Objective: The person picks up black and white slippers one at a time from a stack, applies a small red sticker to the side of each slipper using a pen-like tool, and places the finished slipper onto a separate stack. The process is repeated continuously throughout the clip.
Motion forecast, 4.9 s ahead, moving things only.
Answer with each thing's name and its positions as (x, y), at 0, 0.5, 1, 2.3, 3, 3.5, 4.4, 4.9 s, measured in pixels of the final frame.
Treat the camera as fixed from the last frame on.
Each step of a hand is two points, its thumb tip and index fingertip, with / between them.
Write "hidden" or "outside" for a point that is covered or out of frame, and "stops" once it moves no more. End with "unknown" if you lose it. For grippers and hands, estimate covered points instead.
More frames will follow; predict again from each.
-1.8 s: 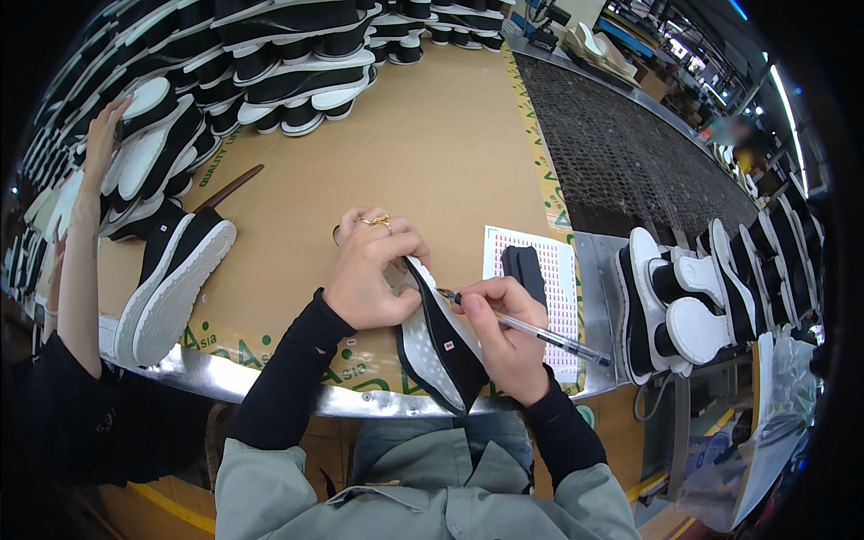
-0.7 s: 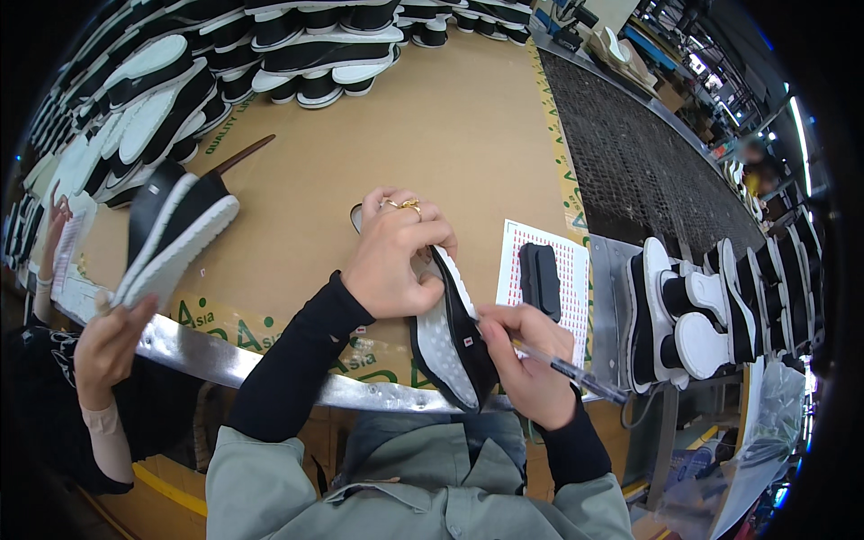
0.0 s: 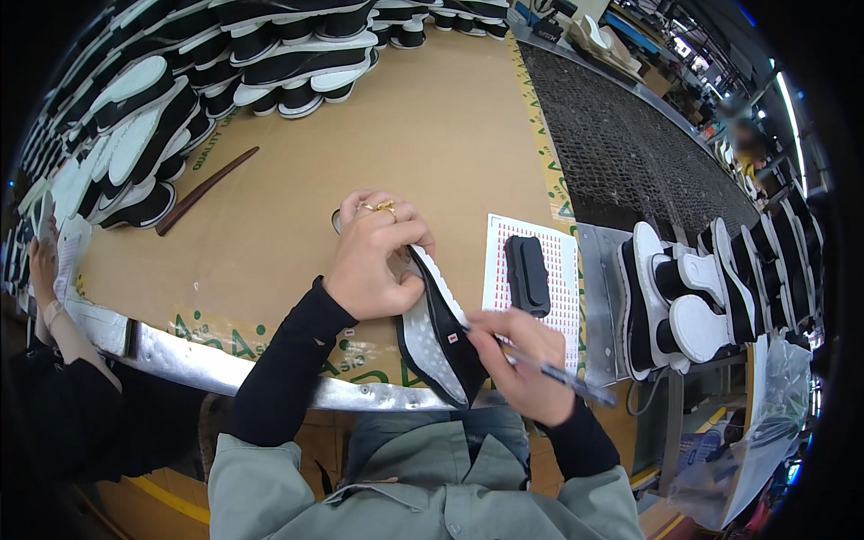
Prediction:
clear pen with black grip: (537, 363) (549, 424) (535, 430) (607, 353) (607, 356) (570, 374) (577, 369) (561, 369)
black and white wedge slipper sole: (432, 321) (437, 324) (410, 294) (493, 281) (489, 282) (477, 272) (488, 277) (472, 272)
left hand: (403, 271)/(418, 256) (401, 271)/(416, 254) (441, 380)/(477, 348) (485, 259)/(482, 177) (480, 259)/(477, 178) (462, 231)/(463, 172) (487, 261)/(474, 184) (463, 235)/(454, 180)
right hand: (470, 338)/(481, 330) (505, 385)/(509, 382) (496, 393)/(503, 388) (564, 282)/(572, 275) (558, 286)/(576, 276) (523, 300)/(541, 296) (543, 290)/(559, 285) (520, 303)/(527, 307)

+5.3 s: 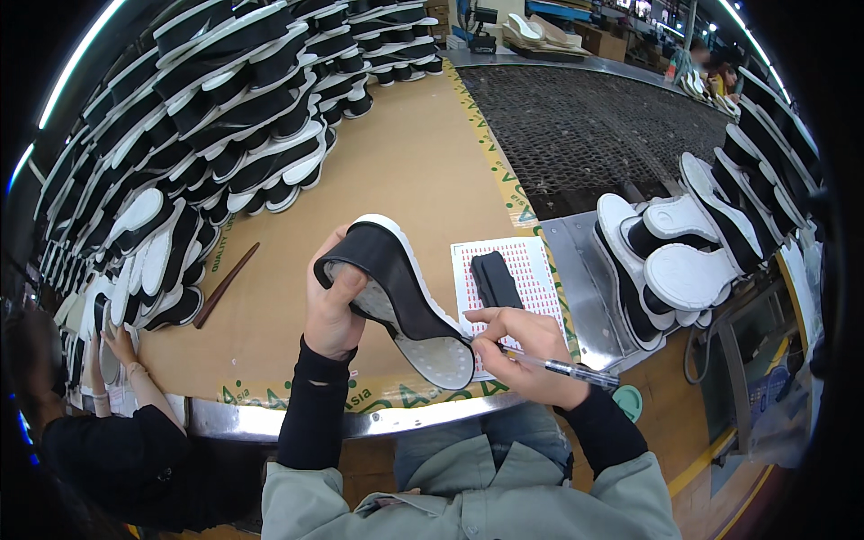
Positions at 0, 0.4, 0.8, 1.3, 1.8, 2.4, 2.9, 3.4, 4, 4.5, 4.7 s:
clear pen with black grip: (540, 362) (529, 382) (527, 391) (604, 323) (573, 291) (584, 291) (573, 310) (575, 320) (575, 314) (453, 387) (451, 389)
black and white wedge slipper sole: (398, 300) (395, 298) (401, 299) (384, 293) (370, 315) (391, 329) (400, 334) (393, 345) (374, 321) (377, 312) (381, 314)
left hand: (354, 272)/(369, 233) (350, 274)/(367, 233) (356, 268)/(371, 232) (302, 240)/(358, 217) (293, 253)/(370, 221) (343, 238)/(423, 244) (368, 244)/(437, 257) (358, 260)/(436, 267) (303, 248)/(385, 231) (286, 267)/(364, 229) (290, 267)/(364, 230)
right hand: (479, 345)/(486, 344) (473, 351)/(479, 349) (476, 355)/(486, 353) (556, 283)/(555, 272) (546, 283)/(547, 272) (549, 282)/(550, 267) (550, 283)/(549, 275) (550, 283)/(551, 274) (556, 277)/(554, 266) (423, 381)/(406, 352) (421, 372)/(404, 353)

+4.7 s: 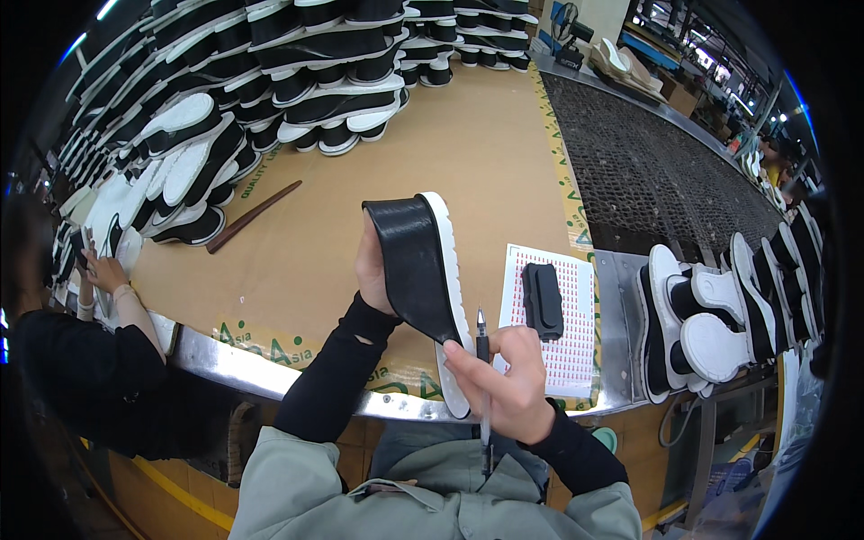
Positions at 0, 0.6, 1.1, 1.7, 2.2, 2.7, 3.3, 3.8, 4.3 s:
clear pen with black grip: (485, 393) (525, 388) (616, 377) (613, 372) (586, 411) (606, 365) (602, 372) (597, 372) (594, 383)
black and white wedge slipper sole: (425, 294) (424, 298) (440, 334) (447, 364) (453, 352) (531, 315) (536, 316) (522, 315) (474, 337)
left hand: (344, 217)/(430, 202) (354, 204)/(436, 203) (442, 228)/(509, 267) (479, 269)/(519, 311) (458, 233)/(495, 264) (455, 247)/(479, 216) (475, 290)/(475, 229) (476, 301)/(454, 238) (463, 322)/(442, 229)
right hand: (455, 367)/(449, 345) (488, 357)/(503, 340) (606, 326)/(611, 317) (602, 327)/(602, 316) (546, 381)/(577, 343) (564, 367)/(582, 322) (573, 386)/(567, 330) (560, 366)/(559, 326) (560, 350)/(578, 333)

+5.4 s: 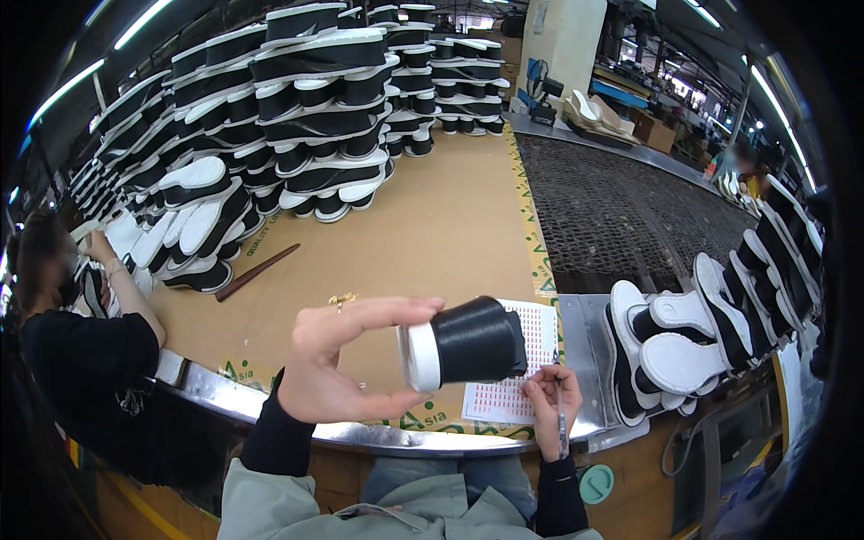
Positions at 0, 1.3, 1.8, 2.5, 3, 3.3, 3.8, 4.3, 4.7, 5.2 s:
clear pen with black grip: (560, 410) (563, 411) (554, 418) (753, 379) (752, 378) (639, 392) (572, 408) (477, 450) (481, 453) (512, 429)
black and white wedge slipper sole: (462, 346) (409, 343) (294, 288) (284, 316) stops
black and white wedge slipper sole: (722, 309) (722, 309) (722, 309) (721, 314) (684, 305) (526, 341) (468, 351) (405, 366) (408, 368) (413, 356)
left hand: (422, 388)/(429, 313) (361, 373)/(342, 267) (258, 308)/(222, 282) (210, 323)/(185, 307) (322, 291)/(301, 256) (422, 288)/(416, 253) (395, 273)/(404, 260) (335, 250)/(363, 270) (334, 251)/(359, 274) (327, 261)/(340, 275)
right hand: (530, 384)/(543, 369) (533, 382)/(547, 369) (526, 381)/(537, 368) (739, 343)/(764, 339) (740, 327)/(751, 317) (615, 346)/(625, 324) (529, 390)/(557, 358) (415, 465)/(459, 421) (418, 473)/(469, 420) (454, 414)/(493, 382)

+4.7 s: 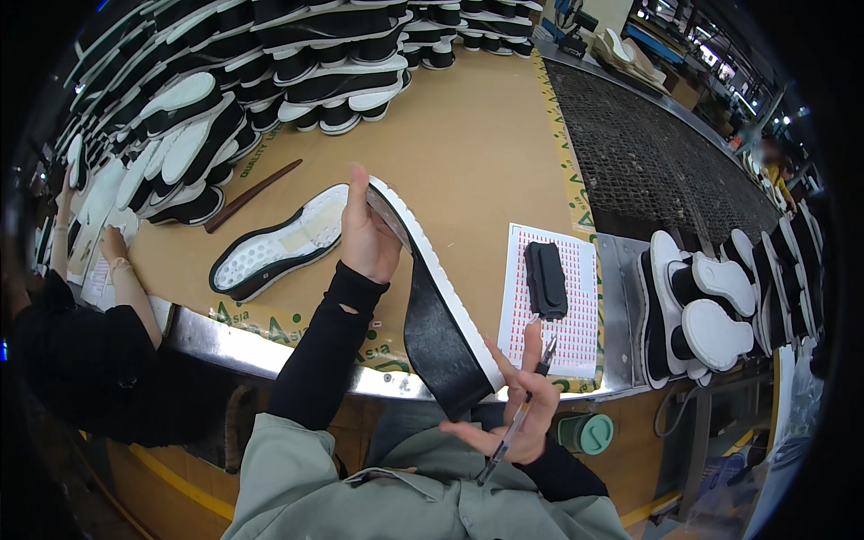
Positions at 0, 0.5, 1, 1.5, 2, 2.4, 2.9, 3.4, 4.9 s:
clear pen with black grip: (518, 413) (558, 389) (506, 352) (489, 367) (510, 353) (512, 369) (560, 319) (556, 302) (575, 338)
black and white wedge slipper sole: (432, 304) (444, 290) (412, 294) (421, 327) (399, 344) (453, 290) (467, 304) stops
left hand: (347, 162)/(378, 190) (338, 175)/(354, 192) (271, 323)/(271, 311) (317, 407)/(286, 370) (256, 287)/(260, 291) (393, 192)/(397, 184) (454, 294)/(455, 227) stops
right hand: (443, 432)/(509, 376) (491, 366)/(540, 331) (454, 316)/(478, 290) (437, 326)/(469, 307) (445, 355)/(488, 307) (467, 361)/(497, 312) (519, 298)/(510, 277) (511, 284)/(507, 278) (511, 334)/(518, 326)

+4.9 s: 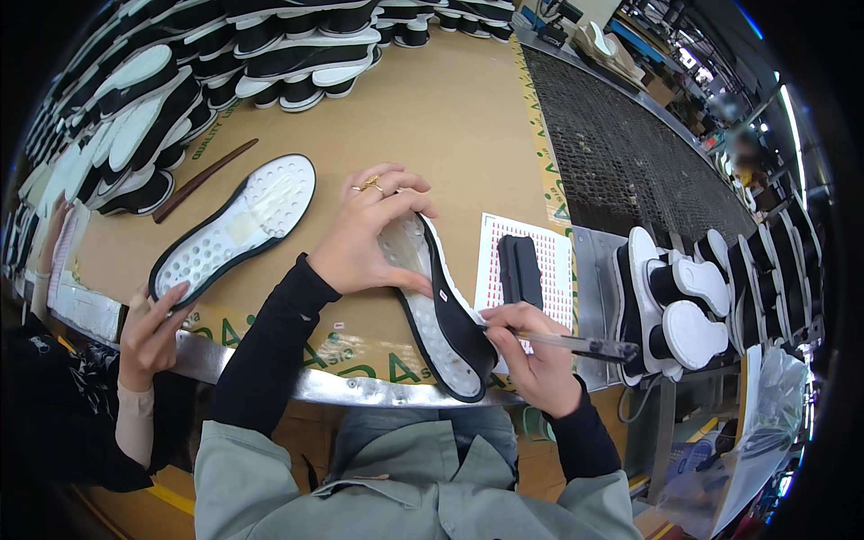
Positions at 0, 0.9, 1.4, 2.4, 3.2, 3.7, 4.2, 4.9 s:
clear pen with black grip: (556, 342) (553, 374) (545, 361) (563, 375) (575, 401) (695, 393) (599, 355) (577, 379)
black and white wedge slipper sole: (440, 305) (435, 305) (433, 306) (435, 308) (427, 307) (532, 294) (453, 262) (435, 253)
right hand: (487, 337)/(495, 328) (496, 350)/(498, 346) (490, 340)/(492, 338) (497, 357)/(503, 351) (527, 365)/(526, 357) (643, 334)/(650, 315) (533, 306)/(537, 296) (518, 340)/(522, 331)

